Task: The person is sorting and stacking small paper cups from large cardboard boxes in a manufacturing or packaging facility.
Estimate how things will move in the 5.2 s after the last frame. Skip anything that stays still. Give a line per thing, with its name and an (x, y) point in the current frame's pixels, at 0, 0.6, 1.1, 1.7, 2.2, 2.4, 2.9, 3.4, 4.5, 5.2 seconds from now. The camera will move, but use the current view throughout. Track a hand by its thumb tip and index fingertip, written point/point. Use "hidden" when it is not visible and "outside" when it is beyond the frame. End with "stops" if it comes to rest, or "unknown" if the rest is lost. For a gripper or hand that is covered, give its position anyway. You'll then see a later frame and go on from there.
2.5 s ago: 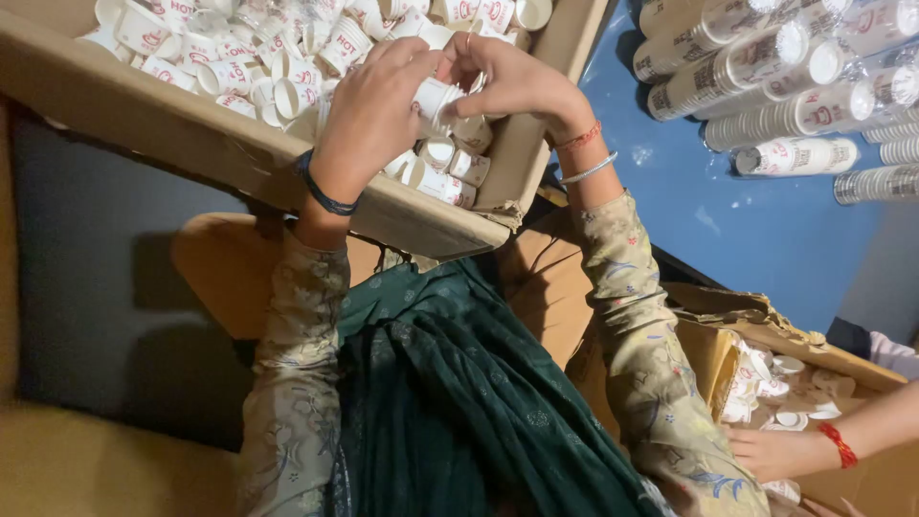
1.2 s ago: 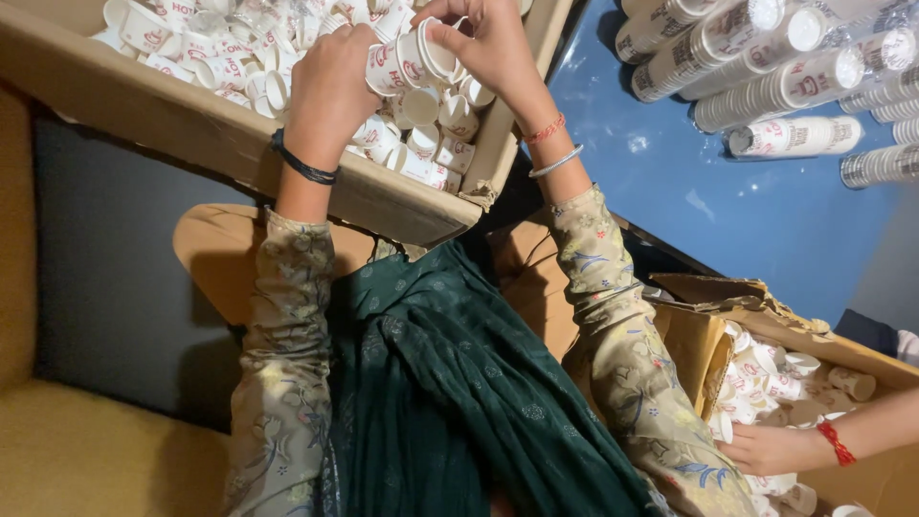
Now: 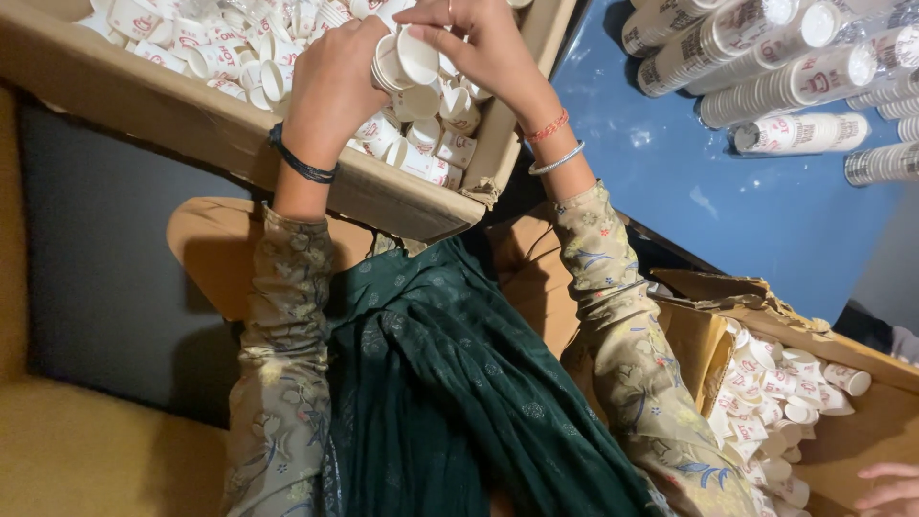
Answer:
tall stack of nested paper cups: (388, 65) (390, 72) (390, 73) (392, 59) (400, 87) (396, 82) (394, 80) (396, 77) (396, 62) (397, 84)
white paper cup with red print: hidden (440, 96) (414, 43) hidden hidden hidden hidden hidden hidden hidden
white paper cup with red print: hidden hidden hidden (459, 57) (454, 59) (447, 28) (416, 60) hidden hidden hidden
left hand: (390, 83)/(379, 43) (362, 71)/(366, 48) (363, 74)/(364, 47) (377, 72)/(371, 41) (384, 100)/(380, 74) (370, 80)/(373, 72) (366, 80)/(369, 68) (362, 80)/(365, 65) (369, 78)/(364, 54) (368, 92)/(370, 77)
right hand: (415, 25)/(407, 11) (454, 117)/(448, 99) (442, 26)/(419, 13) (451, 7)/(441, 7) (469, 92)/(466, 73) (471, 33)/(453, 23) (414, 36)/(410, 21) (473, 114)/(463, 113) outside unknown

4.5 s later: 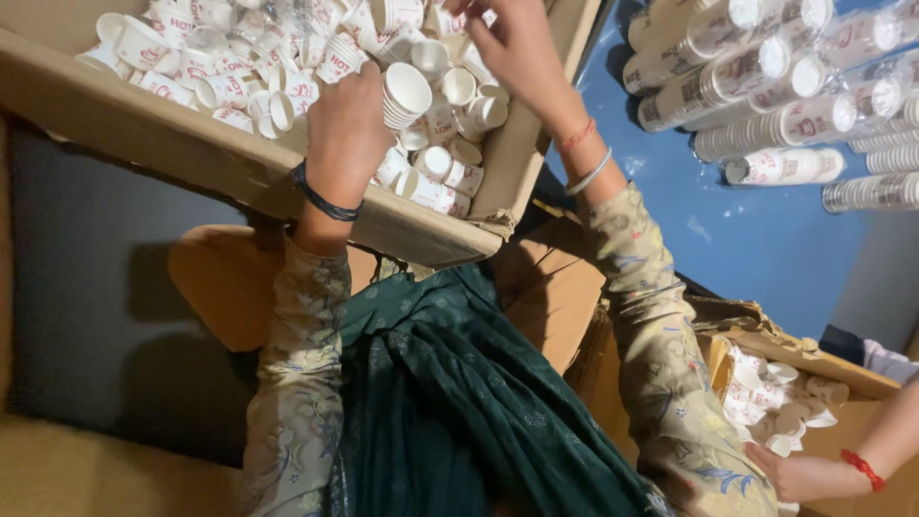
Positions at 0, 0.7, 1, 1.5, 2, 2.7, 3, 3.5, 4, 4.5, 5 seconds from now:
tall stack of nested paper cups: (401, 95) (400, 114) (399, 113) (380, 104) (385, 106) (383, 105) (381, 106) (379, 111) stops
short stack of about six paper cups: hidden hidden hidden (457, 90) (461, 98) (458, 99) (453, 103) (455, 101) (446, 108) (455, 104) (451, 94)
left hand: (374, 110)/(370, 87) (372, 122)/(375, 109) (367, 118)/(371, 101) (361, 116)/(377, 75) (363, 116)/(374, 82) (362, 114)/(373, 83) (362, 118)/(372, 87) (357, 120)/(369, 88) (363, 122)/(369, 91) (361, 119)/(369, 90) (365, 122)/(373, 96)

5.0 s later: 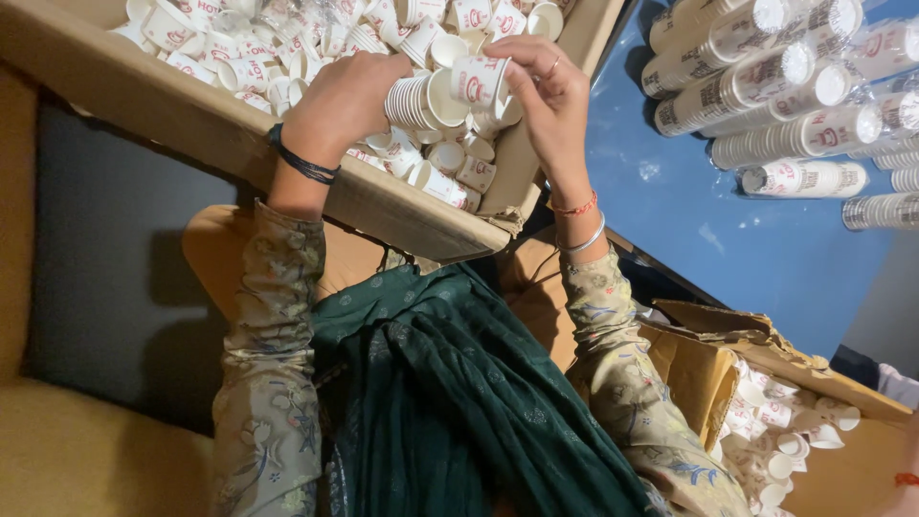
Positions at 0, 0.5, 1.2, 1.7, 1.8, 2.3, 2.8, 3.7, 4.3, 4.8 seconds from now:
tall stack of nested paper cups: (412, 102) (418, 104) (415, 127) (425, 135) (426, 134) (416, 89) (402, 81) (412, 90) (425, 122) (429, 132)
short stack of about six paper cups: (481, 83) (469, 107) hidden hidden hidden hidden hidden hidden hidden hidden
short stack of paper cups: hidden hidden (451, 54) (447, 58) (445, 49) (475, 18) (478, 79) (474, 80) hidden hidden
left hand: (393, 110)/(403, 83) (394, 112)/(406, 82) (405, 120)/(405, 106) (412, 125)/(408, 115) (413, 127)/(409, 116) (384, 94)/(389, 73) (364, 68)/(366, 62) (381, 92)/(380, 76) (415, 116)/(412, 105) (410, 110)/(406, 107)
right hand: (507, 68)/(493, 53) (480, 85)/(471, 63) (484, 50)/(466, 44) (464, 51)/(463, 44) (466, 42)/(457, 34) outside (503, 66)/(501, 52) (488, 62)/(488, 49) (491, 39)/(483, 27) outside

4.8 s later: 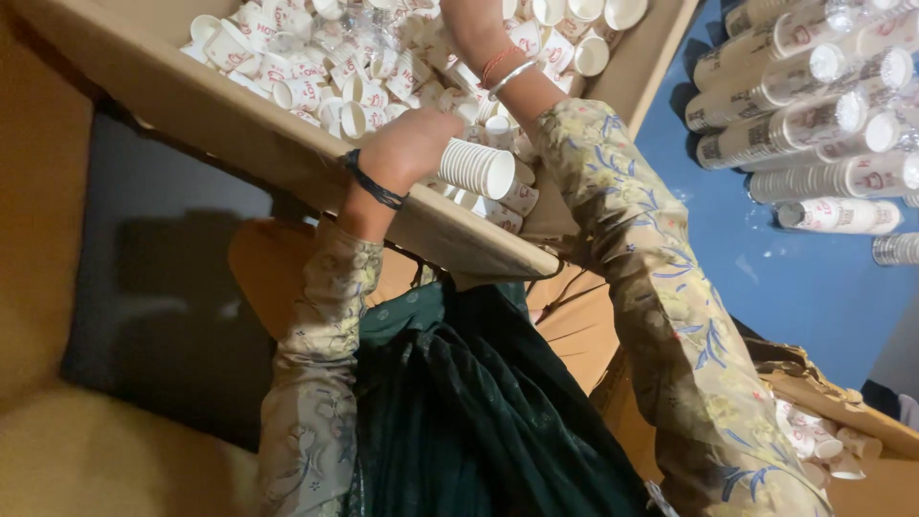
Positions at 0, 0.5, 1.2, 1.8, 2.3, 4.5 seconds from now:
tall stack of nested paper cups: (470, 167) (461, 153) (456, 141) (460, 138) (462, 138) (471, 137)
short stack of paper cups: hidden hidden (527, 148) (540, 143) (556, 140) hidden
left hand: (452, 145)/(449, 141) (454, 149)/(447, 131) (446, 142)/(446, 121) (434, 140)/(443, 117) (431, 141)/(444, 118) (438, 143)/(435, 129)

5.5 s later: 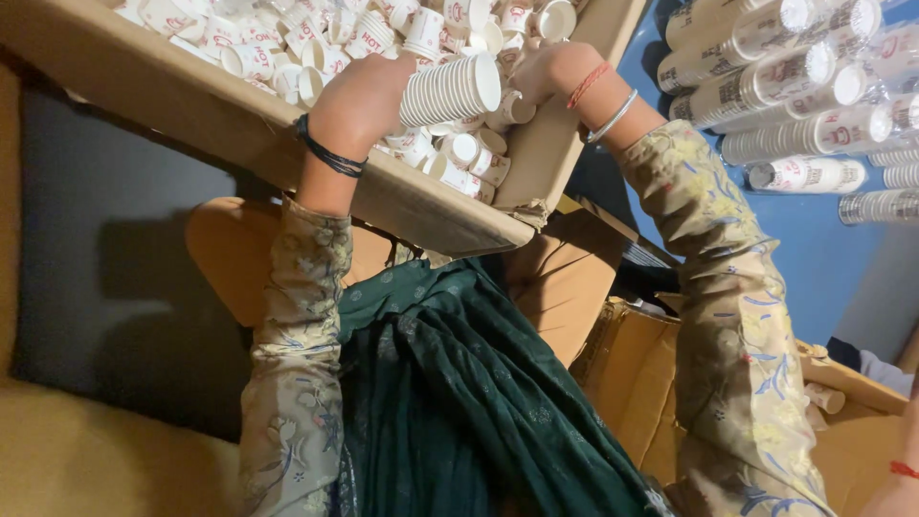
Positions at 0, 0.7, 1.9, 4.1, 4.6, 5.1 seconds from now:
tall stack of nested paper cups: (444, 90) (433, 83) (429, 63) outside outside outside
left hand: (407, 106)/(407, 81) (396, 91)/(392, 74) (386, 71)/(378, 53) unknown
right hand: (539, 94)/(539, 90) (545, 21)/(554, 10) (548, 18)/(550, 6) (555, 5)/outside (556, 1)/outside (621, 16)/outside

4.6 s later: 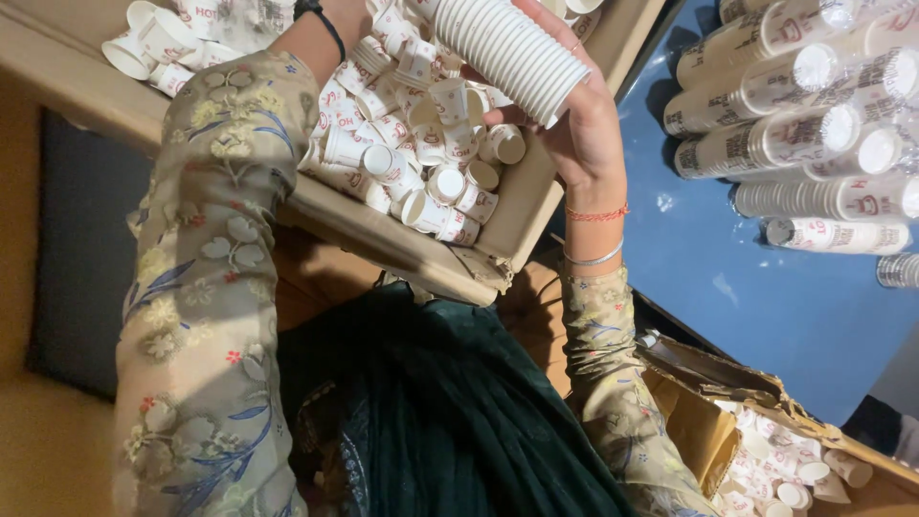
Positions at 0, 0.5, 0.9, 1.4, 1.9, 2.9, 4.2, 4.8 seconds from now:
tall stack of nested paper cups: (503, 50) (570, 57) (571, 129) (566, 151) (555, 172) (541, 192) (523, 150) (499, 132)
clear plastic sleeve: hidden (401, 56) (415, 166) (450, 142) (472, 135) (433, 62) (481, 86) (466, 92)
right hand: (549, 64)/outside (614, 82)/outside (632, 177)/(605, 98) (618, 186)/(595, 131) (609, 206)/(588, 147) (547, 244)/(576, 118) (541, 188)/(549, 132) (512, 157)/(527, 120)

